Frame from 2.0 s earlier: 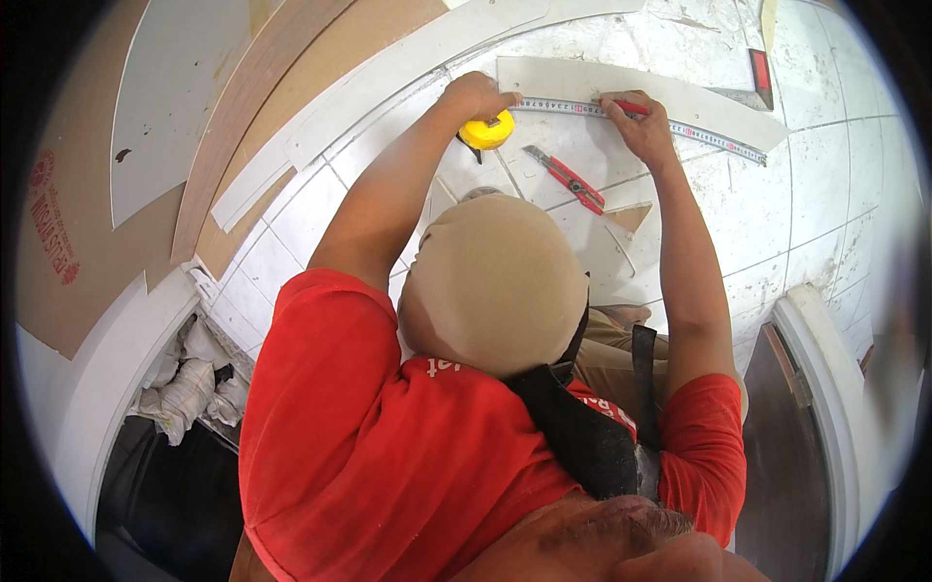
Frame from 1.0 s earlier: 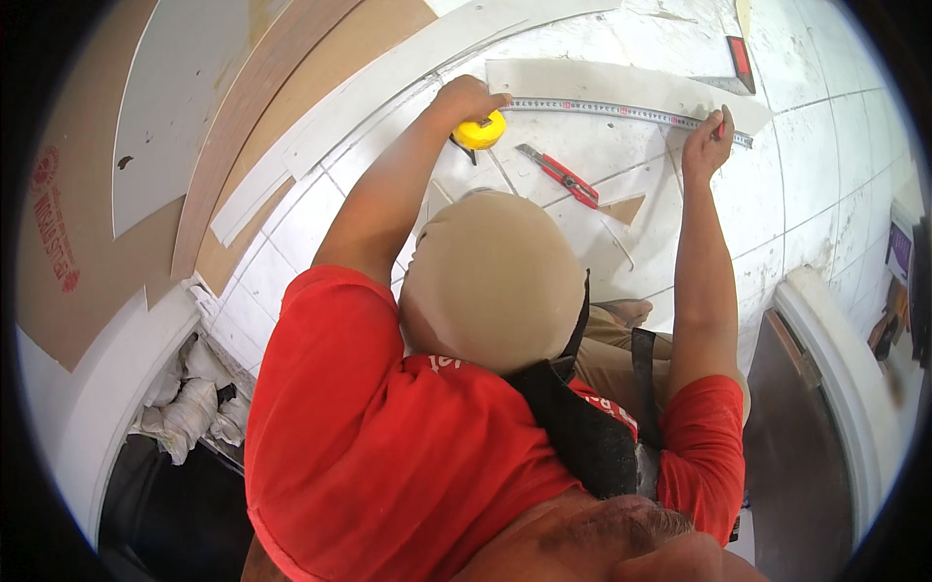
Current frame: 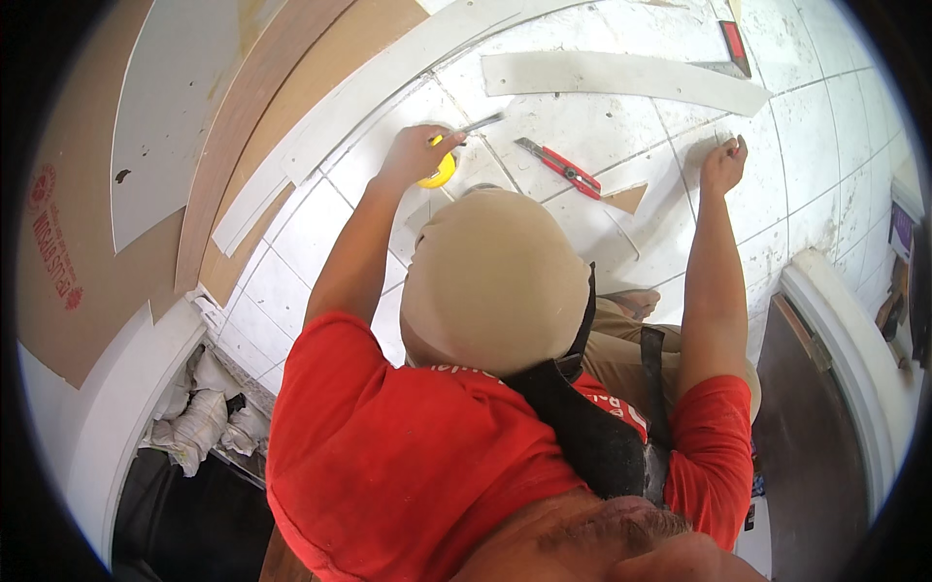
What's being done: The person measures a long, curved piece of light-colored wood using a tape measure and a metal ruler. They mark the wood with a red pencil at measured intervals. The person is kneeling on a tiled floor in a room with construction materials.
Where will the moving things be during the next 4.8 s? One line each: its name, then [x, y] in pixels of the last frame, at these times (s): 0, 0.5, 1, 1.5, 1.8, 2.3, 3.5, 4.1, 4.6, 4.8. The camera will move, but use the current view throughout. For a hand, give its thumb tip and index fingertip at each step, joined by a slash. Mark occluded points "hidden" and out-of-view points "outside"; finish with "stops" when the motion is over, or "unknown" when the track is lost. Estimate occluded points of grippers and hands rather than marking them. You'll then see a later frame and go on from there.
yellow tape measure: [435, 166] [428, 164] [407, 153] stops
red pencil: [732, 150] [733, 153] [673, 121] [718, 102] [747, 79] [760, 75] [626, 87] [606, 114] [637, 109] [617, 112]
metal try square with red handle: [724, 65] [724, 65] [724, 65] [724, 65] [719, 72] [694, 61] [555, 102] [548, 86] [559, 71] [566, 77]
short light-colored wood strip: [631, 76] [631, 76] [631, 76] [638, 76] [616, 92] [610, 105] [634, 90] stops
left hand: [468, 137]/[450, 139] [443, 138]/[428, 129] [507, 124]/[498, 103] [529, 96]/[533, 53] [510, 113]/[523, 69] [496, 116]/[497, 74] [497, 106]/[468, 81] [495, 79]/[469, 53] [509, 62]/[484, 23] [519, 94]/[502, 27]
right hand: [733, 138]/[738, 137] [732, 138]/[741, 136] [653, 119]/[663, 105] [698, 92]/[710, 82] [721, 66]/[739, 61] [726, 62]/[751, 66] [576, 133]/[596, 94] [576, 143]/[590, 110] [619, 128]/[613, 110] [610, 133]/[602, 107]

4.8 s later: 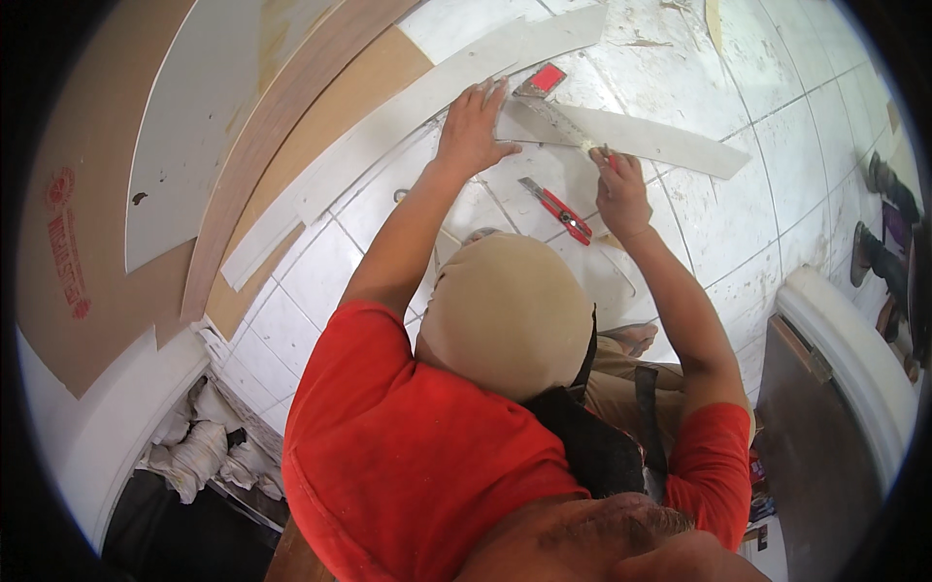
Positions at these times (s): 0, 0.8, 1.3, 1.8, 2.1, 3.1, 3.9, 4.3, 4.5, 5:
red pencil: [607, 154] [593, 169] [610, 167] [606, 168] [603, 170] [607, 167] [615, 168] [607, 178] [606, 178] [611, 172]
short light-colored wood strip: [625, 134] [636, 127] [643, 125] stops
left hand: [517, 142]/[500, 78] [537, 156]/[515, 92] [539, 148]/[522, 91] [537, 153]/[518, 91] [536, 153]/[519, 93] [545, 157]/[523, 83] [535, 154]/[498, 90] [542, 159]/[529, 94] [542, 157]/[531, 98] [543, 156]/[534, 105]
right hand: [602, 175]/[594, 151] [582, 191]/[582, 164] [599, 185]/[601, 157] [590, 184]/[591, 159] [590, 186]/[591, 160] stops

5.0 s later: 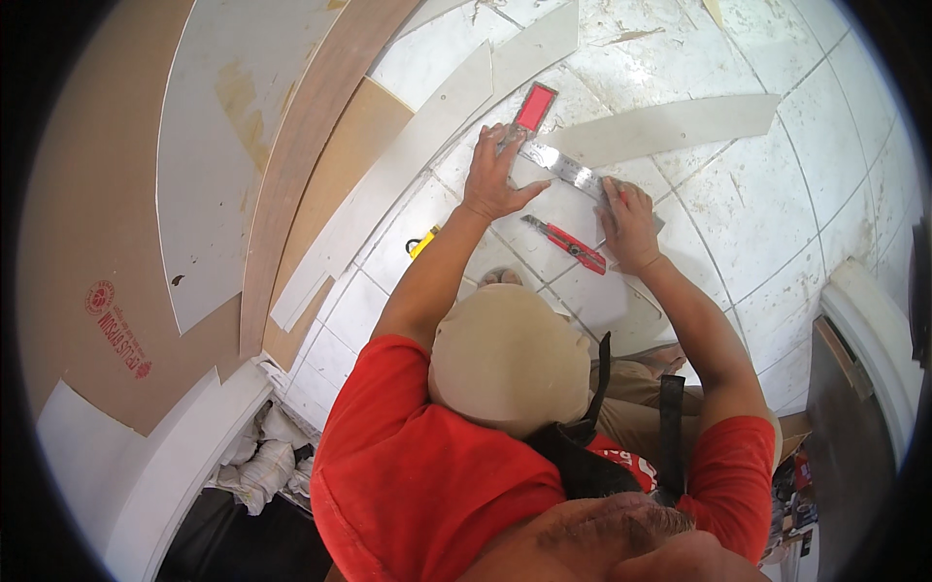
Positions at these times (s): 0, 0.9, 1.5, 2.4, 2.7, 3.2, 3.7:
left hand: [546, 184]/[524, 135] [547, 183]/[507, 124] [546, 183]/[515, 127] [547, 186]/[515, 126] [556, 186]/[528, 126] stops

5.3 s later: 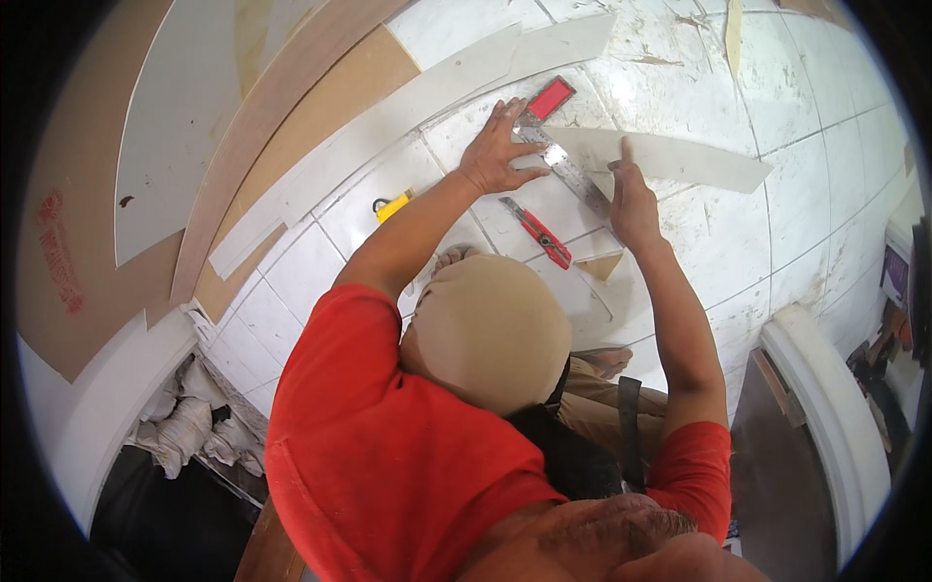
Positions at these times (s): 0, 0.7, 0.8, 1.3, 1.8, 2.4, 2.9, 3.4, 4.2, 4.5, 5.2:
red pencil: [616, 164] [565, 145] [564, 145] [552, 137] [558, 136] [633, 132] [680, 186] [674, 190] stops
metal try square with red handle: [558, 160] [553, 157] [552, 157] [546, 149] [545, 148] [568, 173] [571, 171] stops
right hand: [620, 179]/[615, 151] [572, 154]/[570, 141] [570, 153]/[567, 140] [561, 147]/[557, 132] [565, 146]/[558, 132] [633, 139]/[632, 125] [674, 187]/[678, 199] [665, 182]/[670, 204] stops

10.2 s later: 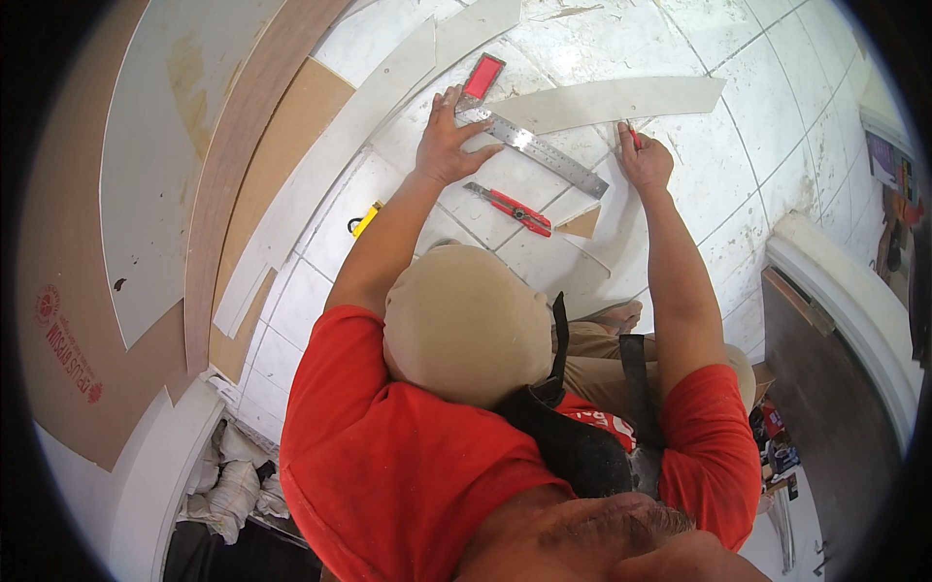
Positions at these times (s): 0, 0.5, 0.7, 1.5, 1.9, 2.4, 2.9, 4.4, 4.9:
yellow tape measure: [366, 220] [366, 220] [366, 220] [366, 220] [366, 220] [379, 230] [453, 217] [429, 228] [422, 224]
red pencil: [633, 135] [635, 137] [635, 137] [553, 153] [662, 147] [635, 187] [485, 181] [669, 122] [667, 117]
metal try square with red handle: [532, 145] [532, 146] [531, 146] [507, 143] [658, 95] [631, 155] [623, 161] stops
left hand: [498, 148]/[490, 124] [498, 148]/[490, 124] [499, 147]/[490, 124] [502, 147]/[473, 88] [491, 170]/[475, 124] [414, 228]/[372, 195] [469, 236]/[424, 161] [457, 187]/[443, 195] [446, 182]/[431, 186]
right hand: [620, 127]/[630, 150] [620, 129]/[630, 149] [620, 128]/[630, 151] [552, 156]/[558, 154] [654, 142]/[650, 147] [630, 186]/[631, 184] [466, 190]/[469, 205] [655, 113]/[648, 126] [655, 105]/[648, 119]

